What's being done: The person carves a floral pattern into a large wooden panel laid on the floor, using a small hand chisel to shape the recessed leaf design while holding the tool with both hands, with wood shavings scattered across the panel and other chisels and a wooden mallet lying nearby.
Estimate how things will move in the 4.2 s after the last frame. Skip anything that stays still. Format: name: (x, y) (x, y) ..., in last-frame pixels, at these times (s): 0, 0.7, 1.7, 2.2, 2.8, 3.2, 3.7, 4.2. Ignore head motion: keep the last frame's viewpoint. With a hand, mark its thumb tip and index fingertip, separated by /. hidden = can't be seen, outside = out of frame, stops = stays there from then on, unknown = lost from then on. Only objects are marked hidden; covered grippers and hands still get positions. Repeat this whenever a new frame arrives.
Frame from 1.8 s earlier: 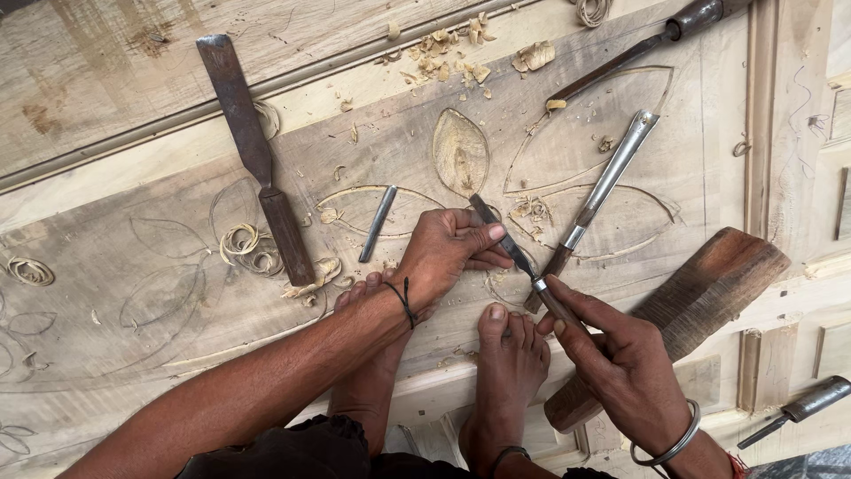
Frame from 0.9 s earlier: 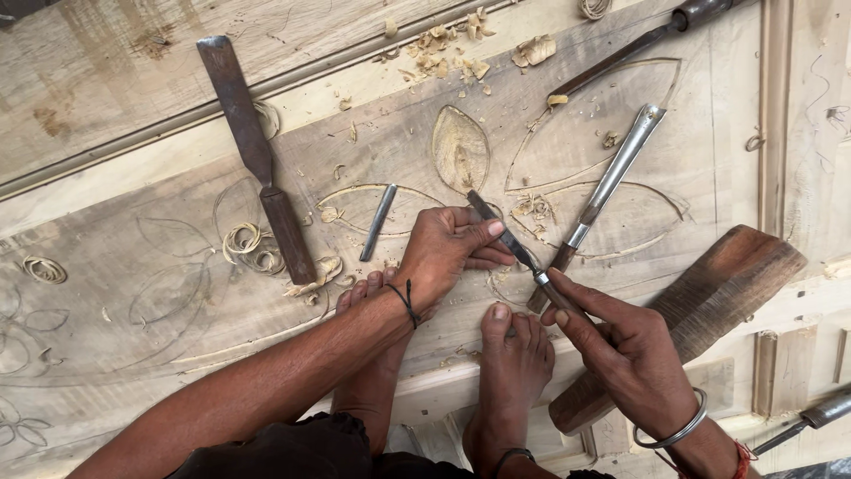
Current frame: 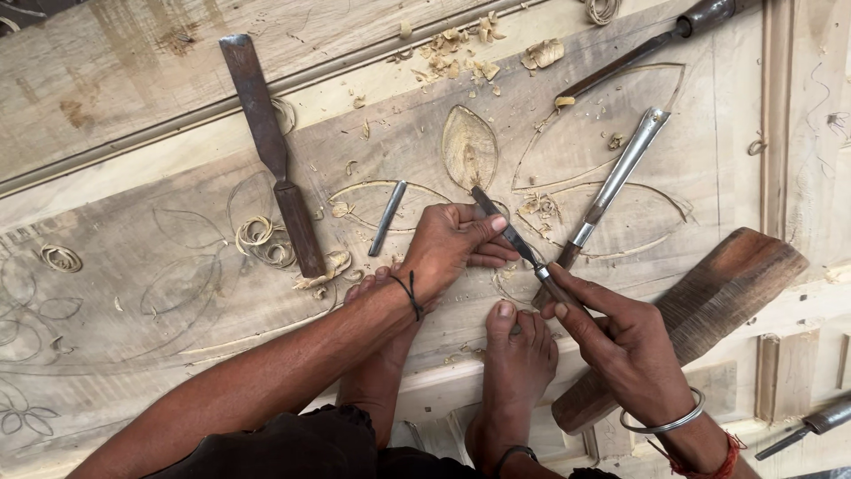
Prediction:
small narrow chisel with wooden handle: (540, 270) (535, 264) (525, 262) (522, 261) (522, 261) (516, 257) (511, 262) (505, 265)
left hand: (501, 217)/(505, 228) (499, 210)/(501, 224) (494, 204)/(500, 216) (493, 204)/(499, 216) (488, 205)/(492, 214) (487, 198)/(495, 209) (486, 196)/(496, 207) (478, 206)/(489, 216)
right hand: (563, 315)/(555, 272) (556, 305)/(547, 263) (545, 304)/(538, 262) (538, 301)/(532, 262) (538, 304)/(531, 262) (531, 303)/(526, 260) (523, 302)/(519, 261) (512, 309)/(509, 268)

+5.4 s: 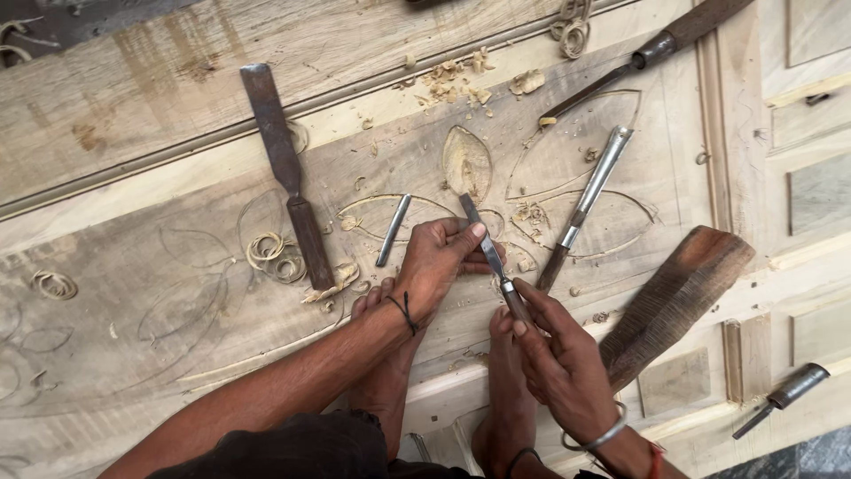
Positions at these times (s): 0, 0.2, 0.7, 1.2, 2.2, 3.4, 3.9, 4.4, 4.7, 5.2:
small narrow chisel with wooden handle: (507, 286) (566, 317) (531, 300) (507, 287) (530, 291) (531, 285) (516, 276) (515, 277) (511, 276) (501, 275)
left hand: (482, 220)/(491, 231) (520, 252)/(528, 268) (496, 236)/(507, 252) (475, 230)/(487, 245) (481, 238)/(491, 255) (480, 232)/(492, 248) (471, 226)/(483, 243) (469, 223)/(481, 241) (467, 221)/(479, 241) (461, 219)/(473, 238)
right hand: (521, 327)/(513, 285) (596, 380)/(585, 318) (555, 356)/(552, 310) (525, 342)/(525, 294) (559, 341)/(550, 293) (556, 327)/(549, 286) (548, 324)/(541, 284) (539, 321)/(532, 283) (531, 325)/(525, 285) (518, 327)/(515, 284)

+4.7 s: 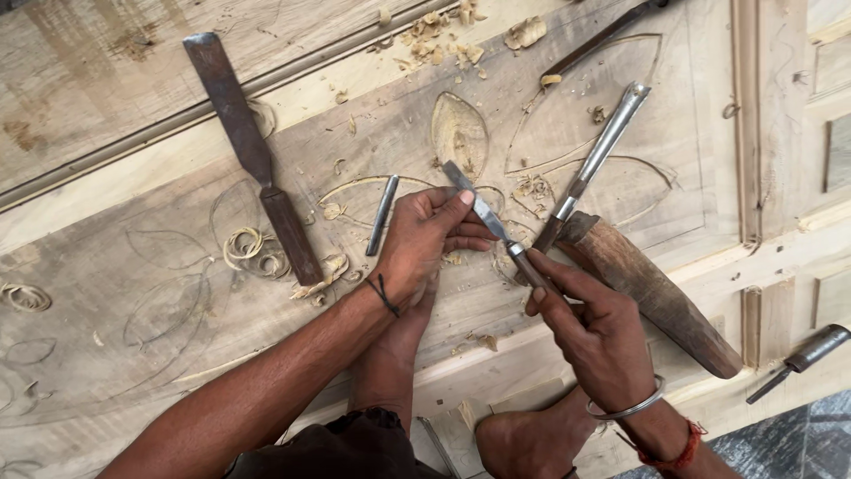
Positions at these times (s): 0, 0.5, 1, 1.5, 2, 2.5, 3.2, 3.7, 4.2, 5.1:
small narrow chisel with wooden handle: (515, 249) (503, 248) (489, 259) (506, 266) (504, 267) (497, 270) (488, 267) (479, 264) (471, 259) (468, 263)
left hand: (465, 193)/(479, 212) (459, 191)/(473, 210) (453, 194)/(472, 213) (462, 207)/(473, 226) (458, 209)/(473, 227) (456, 209)/(474, 223) (451, 205)/(469, 223) (445, 200)/(464, 217) (442, 194)/(459, 211) (440, 193)/(459, 213)
right hand: (537, 299)/(530, 257) (523, 303)/(518, 257) (502, 318)/(504, 269) (531, 324)/(524, 273) (525, 322)/(518, 274) (514, 325)/(512, 278) (500, 316)/(501, 271) (488, 317)/(491, 274) (477, 315)/(485, 271) (473, 313)/(481, 272)

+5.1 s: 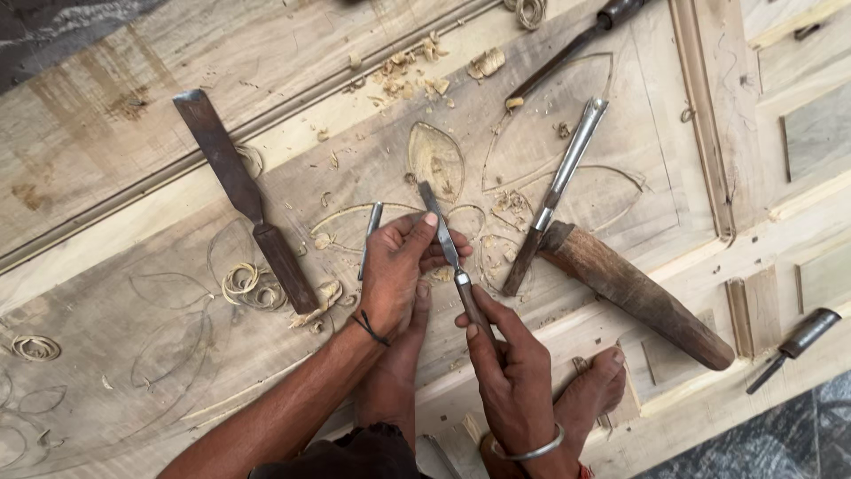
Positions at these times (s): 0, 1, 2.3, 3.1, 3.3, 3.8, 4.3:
left hand: (429, 213)/(448, 230) (443, 214)/(460, 225) (430, 205)/(450, 212) (430, 204)/(450, 210) (438, 221)/(459, 229) stops

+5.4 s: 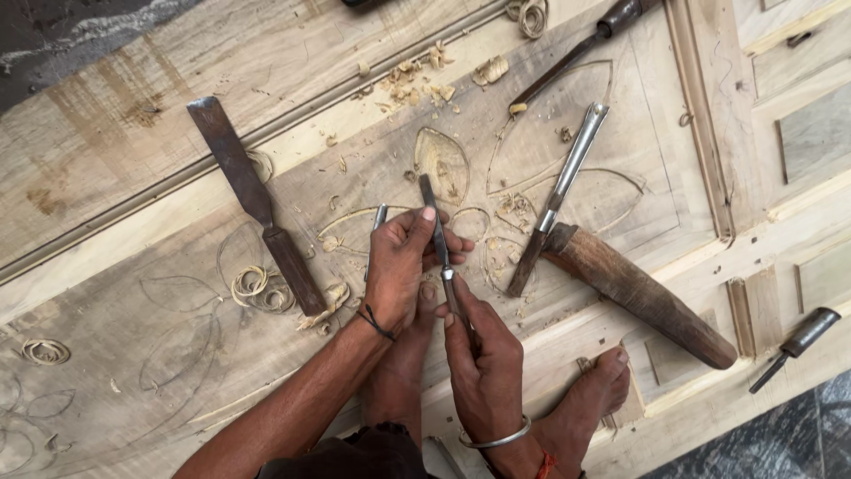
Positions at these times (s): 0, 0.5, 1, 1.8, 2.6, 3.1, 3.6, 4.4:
small narrow chisel with wooden handle: (447, 273) (448, 277) (446, 267) (437, 273) (442, 260) (464, 287) (467, 282) (465, 279)
left hand: (428, 206)/(448, 221) (429, 210)/(447, 222) (425, 202)/(446, 215) (421, 207)/(442, 218) (420, 195)/(444, 210) (440, 224)/(457, 239) (441, 219)/(459, 236) (438, 213)/(459, 229)
right hand: (450, 322)/(456, 278) (446, 325)/(454, 283) (449, 319)/(457, 276) (436, 321)/(444, 277) (441, 313)/(451, 270) (471, 326)/(476, 293) (475, 320)/(477, 288) (472, 314)/(472, 281)

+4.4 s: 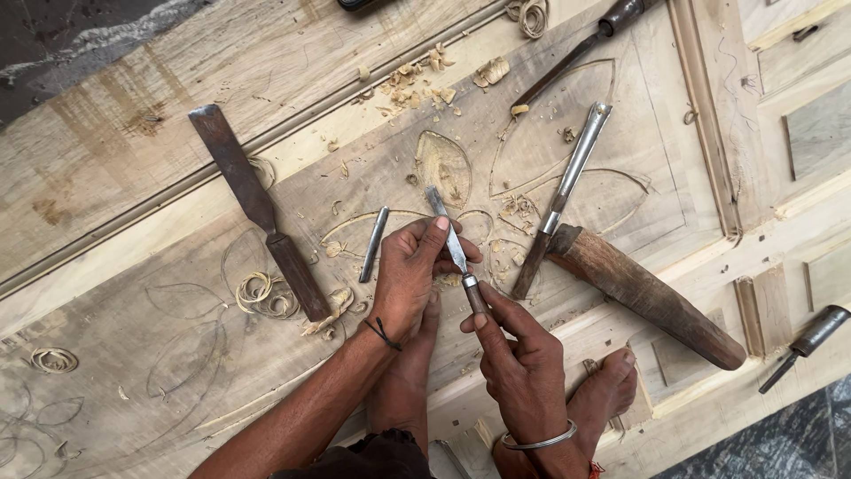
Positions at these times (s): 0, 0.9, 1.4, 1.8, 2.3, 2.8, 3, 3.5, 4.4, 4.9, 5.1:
small narrow chisel with wooden handle: (469, 281) (459, 271) (458, 266) (468, 284) (461, 282) (462, 284) (456, 277) (444, 272) (441, 273) (433, 268) (433, 270)
left hand: (441, 215)/(463, 230) (432, 208)/(454, 225) (430, 200)/(453, 218) (439, 221)/(460, 235) (434, 218)/(455, 231) (438, 211)/(460, 227) (432, 206)/(453, 224) (424, 204)/(447, 220) (426, 204)/(446, 220) (422, 195)/(444, 213) (423, 196)/(444, 212)
right hand: (477, 316)/(476, 282) (471, 315)/(470, 280) (466, 306)/(466, 273) (472, 332)/(479, 292) (464, 330)/(471, 290) (463, 326)/(469, 285) (462, 322)/(467, 281) (445, 320)/(454, 282) (438, 320)/(445, 279) (430, 318)/(439, 276) (428, 312)/(436, 270)

